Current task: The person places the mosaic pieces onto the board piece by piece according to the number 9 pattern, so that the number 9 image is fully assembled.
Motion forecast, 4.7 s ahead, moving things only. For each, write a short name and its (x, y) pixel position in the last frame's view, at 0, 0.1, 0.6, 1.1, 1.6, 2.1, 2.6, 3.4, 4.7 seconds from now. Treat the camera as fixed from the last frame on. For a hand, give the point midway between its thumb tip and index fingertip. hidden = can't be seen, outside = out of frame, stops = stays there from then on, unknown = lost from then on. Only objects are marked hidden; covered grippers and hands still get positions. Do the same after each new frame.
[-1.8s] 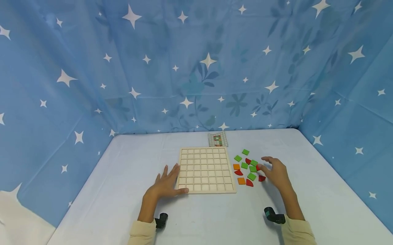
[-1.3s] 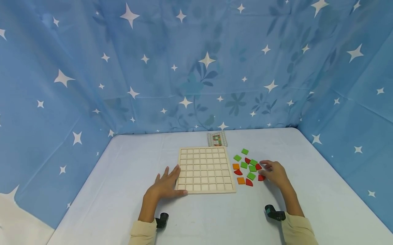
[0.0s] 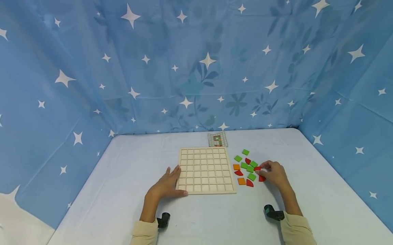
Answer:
red quarter-circle mosaic piece: (257, 168) (258, 168) (257, 167) (255, 166) (244, 164) (226, 163) (216, 163) (207, 162) (198, 163)
right hand: (263, 171) (263, 171) (263, 170) (260, 168) (248, 164) (231, 164) (221, 165) (211, 163) (202, 164)

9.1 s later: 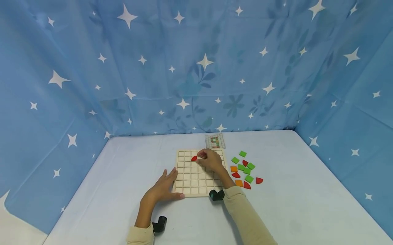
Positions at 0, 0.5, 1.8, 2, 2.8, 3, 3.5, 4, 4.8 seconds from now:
right hand: (200, 159) (200, 159) (209, 149) (212, 147) (232, 146) (237, 147) (247, 150) (247, 154) (246, 155)

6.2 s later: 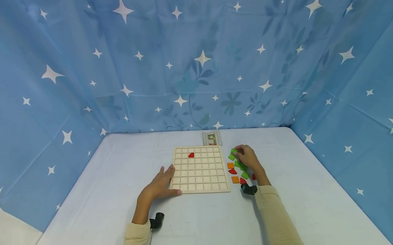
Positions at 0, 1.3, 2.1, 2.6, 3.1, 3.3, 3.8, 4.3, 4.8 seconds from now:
green square mosaic piece: (234, 151) (216, 152) (205, 154) (201, 154) stops
right hand: (238, 151) (219, 153) (209, 154) (203, 155) stops

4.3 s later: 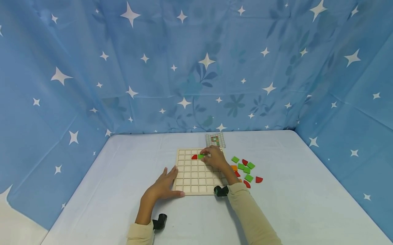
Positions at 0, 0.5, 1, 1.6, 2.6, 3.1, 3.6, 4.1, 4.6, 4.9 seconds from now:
right hand: (204, 157) (204, 157) (207, 154) (219, 148) (248, 155) (248, 162) stops

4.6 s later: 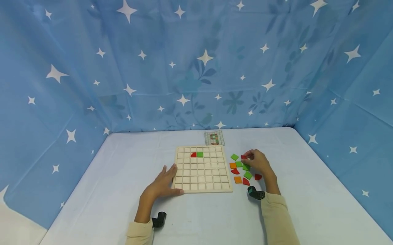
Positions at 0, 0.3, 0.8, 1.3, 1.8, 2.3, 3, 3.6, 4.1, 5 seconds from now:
red quarter-circle mosaic piece: (244, 157) (243, 156) (237, 154) (226, 153) (216, 154) (210, 154) stops
right hand: (247, 159) (245, 158) (239, 156) (228, 155) (218, 156) (211, 156) stops

